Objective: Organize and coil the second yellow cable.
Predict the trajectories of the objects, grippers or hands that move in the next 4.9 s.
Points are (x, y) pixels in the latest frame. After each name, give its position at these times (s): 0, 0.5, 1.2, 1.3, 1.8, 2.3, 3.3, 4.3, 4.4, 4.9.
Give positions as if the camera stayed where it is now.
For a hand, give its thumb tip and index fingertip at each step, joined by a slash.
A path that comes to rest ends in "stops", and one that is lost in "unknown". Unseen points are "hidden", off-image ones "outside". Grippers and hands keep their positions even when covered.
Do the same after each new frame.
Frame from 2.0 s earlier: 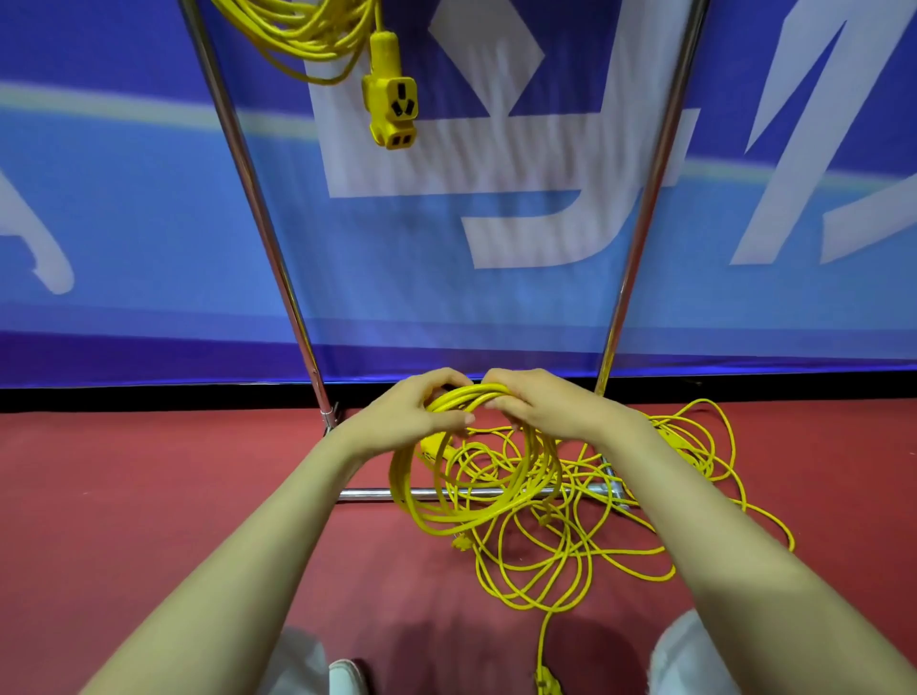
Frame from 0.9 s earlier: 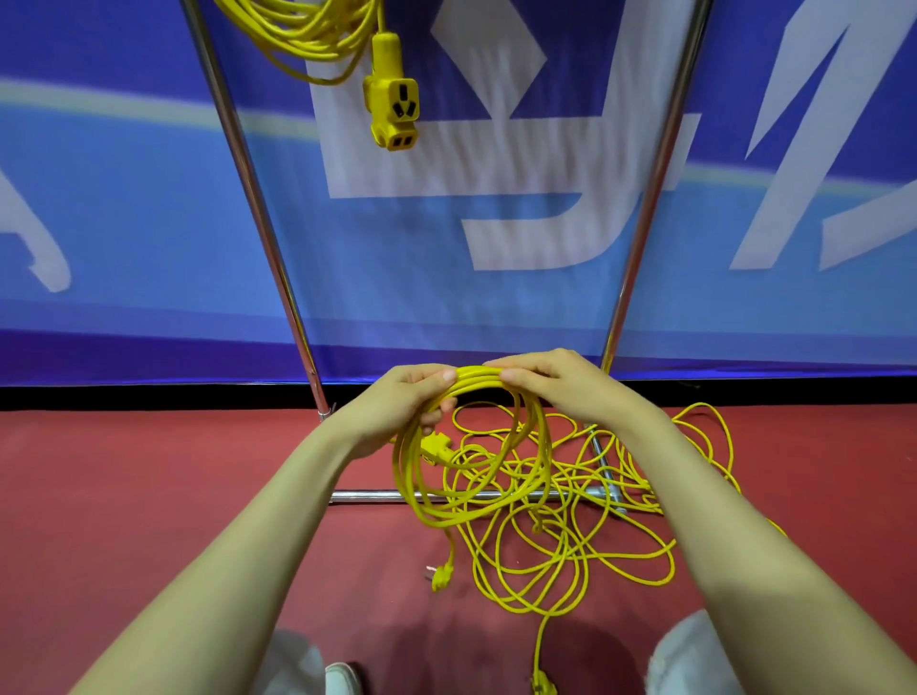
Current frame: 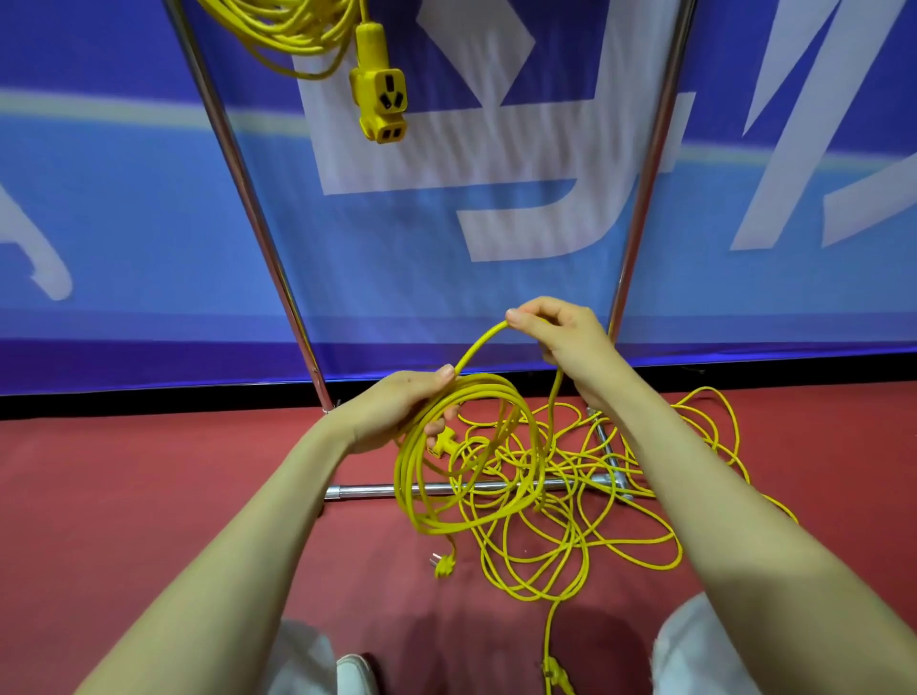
yellow extension cable: (470, 453) (469, 430) (486, 433) (474, 431) (463, 446) (461, 439) (493, 438) (450, 431) (458, 441) (477, 436)
left hand: (457, 362)/(455, 413) (427, 352)/(437, 369) (451, 387)/(470, 384) (439, 378)/(461, 372) (439, 386)/(465, 383) (437, 376)/(463, 376) (483, 392)/(496, 379) (459, 383)/(476, 382) (474, 394)/(488, 394) (479, 396)/(487, 375)
right hand: (506, 311)/(510, 324) (489, 387)/(501, 377) (523, 385)/(518, 374) (520, 395)/(515, 372) (506, 376)/(504, 375) (496, 390)/(500, 373) (522, 310)/(515, 310) (499, 329)/(492, 324) (508, 343)/(507, 326) (493, 360)/(492, 362)

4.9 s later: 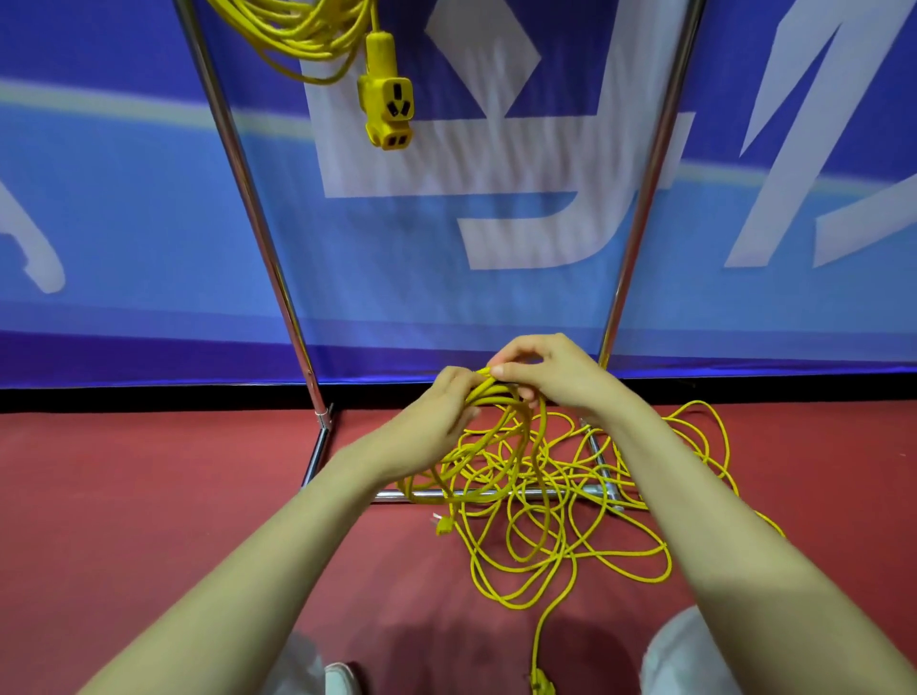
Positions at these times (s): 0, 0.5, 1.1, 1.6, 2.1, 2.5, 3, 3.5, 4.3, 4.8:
yellow extension cable: (473, 444) (454, 424) (456, 436) (473, 444) (464, 440) (466, 439) (462, 445) (456, 448) (467, 441) (470, 470)
left hand: (476, 404)/(484, 383) (445, 365)/(439, 352) (457, 388)/(454, 383) (466, 385)/(467, 379) (456, 401)/(455, 371) (432, 383)/(436, 375) (465, 394)/(449, 384) (478, 407)/(455, 390) (470, 392)/(456, 373) unknown
right hand: (491, 368)/(490, 370) (499, 409)/(502, 403) (491, 359)/(492, 363) (484, 405)/(497, 387) (477, 401)/(488, 409) (481, 407)/(497, 412) (501, 377)/(488, 377) (496, 374)/(500, 373) (483, 408)/(481, 395) (494, 408)/(488, 411)

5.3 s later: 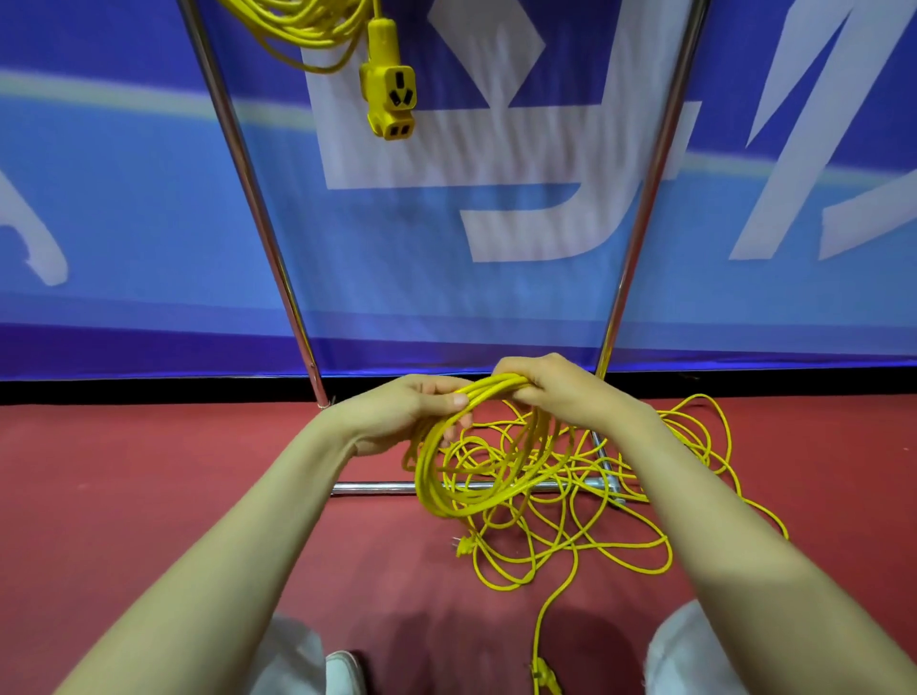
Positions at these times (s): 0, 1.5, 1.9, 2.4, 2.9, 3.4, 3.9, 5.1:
yellow extension cable: (481, 447) (431, 413) (479, 428) (439, 393) (433, 417) (460, 446) (477, 424) (432, 411)
left hand: (475, 401)/(482, 410) (449, 376)/(450, 372) (500, 400)/(497, 377) (448, 356)/(451, 347) (449, 373)/(456, 364) (473, 416)/(491, 389) (476, 382)/(478, 338) (434, 350)/(432, 319)
right hand: (503, 394)/(496, 395) (542, 325)/(530, 336) (533, 309)/(517, 318) (458, 431)/(447, 420) (501, 350)/(501, 346) (513, 338)/(501, 327) (518, 347)/(507, 329) (532, 351)/(538, 353)

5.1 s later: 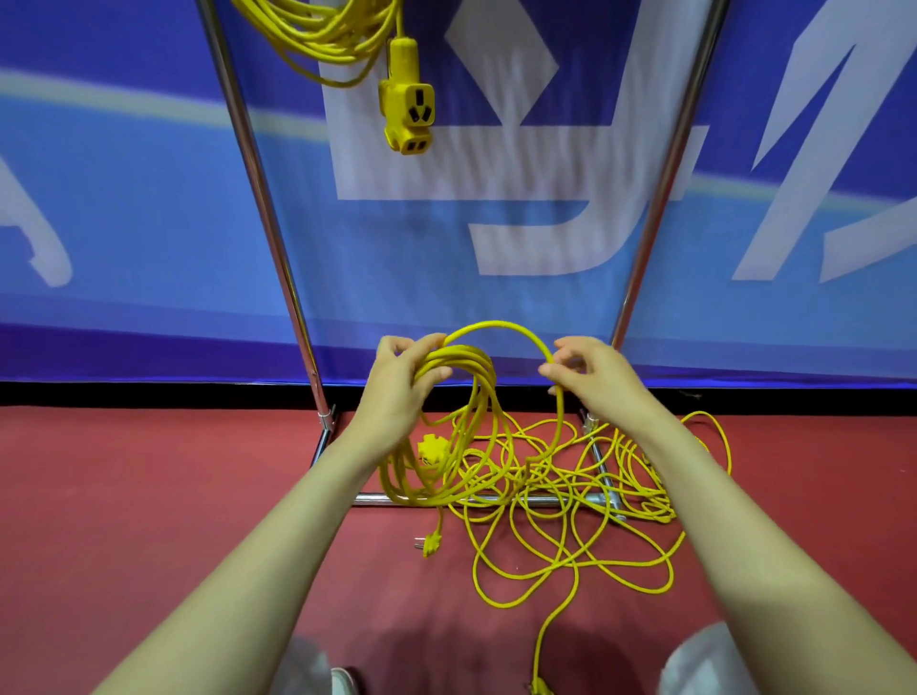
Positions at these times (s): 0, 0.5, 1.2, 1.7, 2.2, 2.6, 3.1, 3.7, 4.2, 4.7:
yellow extension cable: (441, 424) (462, 445) (443, 423) (473, 449) (474, 441) (472, 442) (486, 439) (496, 441) (496, 457) (461, 461)
left hand: (445, 364)/(443, 333) (473, 409)/(469, 342) (447, 368)/(434, 311) (484, 396)/(465, 334) (474, 379)/(458, 346) (474, 381)/(461, 347) (467, 373)/(457, 345) (459, 413)/(437, 406) (494, 403)/(495, 402) (469, 384)/(473, 406)
right hand: (542, 366)/(548, 369) (514, 376)/(493, 365) (542, 355)/(549, 349) (512, 373)/(504, 369) (526, 364)/(515, 363) (495, 413)/(502, 361) (505, 384)/(510, 381) (505, 392)/(501, 376) (516, 396)/(503, 380) (536, 376)/(536, 372)

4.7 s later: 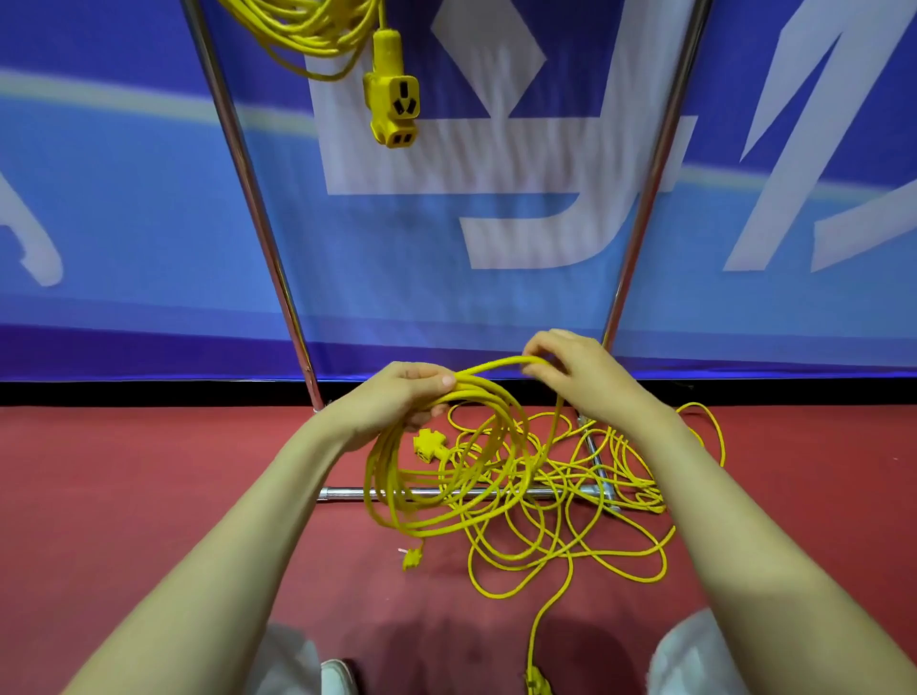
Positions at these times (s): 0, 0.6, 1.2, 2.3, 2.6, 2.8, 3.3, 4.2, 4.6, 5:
yellow extension cable: (450, 453) (442, 419) (470, 450) (434, 429) (442, 439) (450, 451) (464, 465) (467, 459) (451, 433) (439, 459)
left hand: (457, 376)/(461, 397) (418, 350)/(425, 360) (479, 410)/(486, 401) (451, 393)/(450, 386) (465, 413)/(461, 401) (467, 426)/(465, 413) (487, 436)/(491, 402) (477, 418)/(477, 398) (439, 380)/(430, 362) (458, 413)/(455, 388)
right hand: (525, 368)/(524, 363) (524, 361)/(511, 362) (524, 321)/(510, 315) (516, 334)/(521, 328) (521, 332)/(516, 324) (518, 346)/(515, 342) (503, 364)/(497, 371) (500, 388)/(499, 368) (513, 386)/(520, 387) (529, 339)/(515, 349)

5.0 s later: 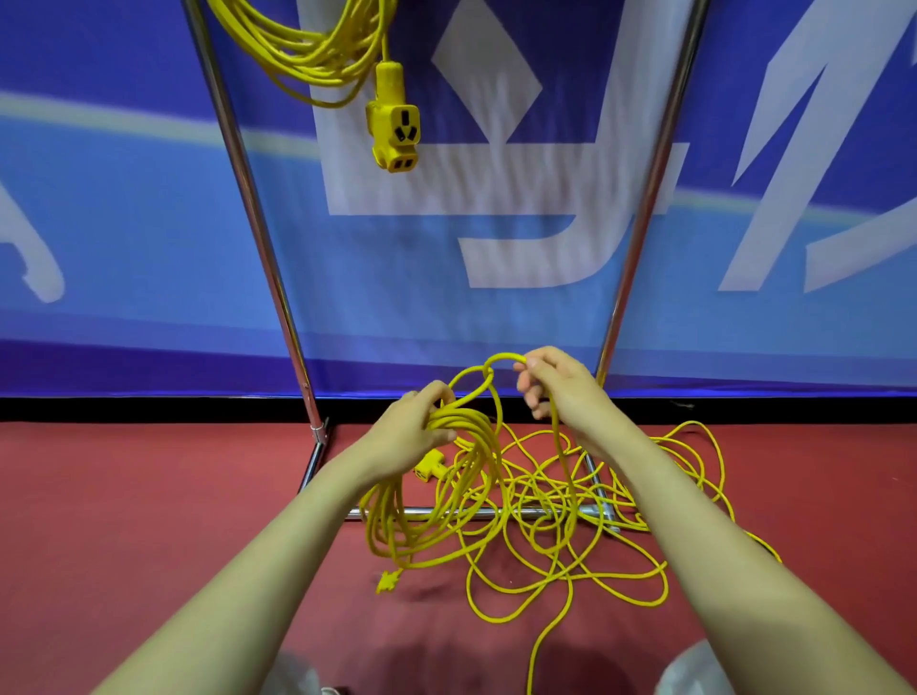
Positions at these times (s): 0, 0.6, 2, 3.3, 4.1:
yellow extension cable: (437, 480) (456, 498) (430, 450) (442, 422) (411, 398)
left hand: (457, 433)/(453, 408) (479, 468)/(484, 438) (440, 395)/(427, 379) (369, 332)/(383, 345) (321, 334)/(338, 344)
right hand: (527, 360)/(513, 370) (508, 382)/(484, 369) (530, 398)/(526, 391) (550, 435)/(544, 429) (496, 455)/(481, 442)

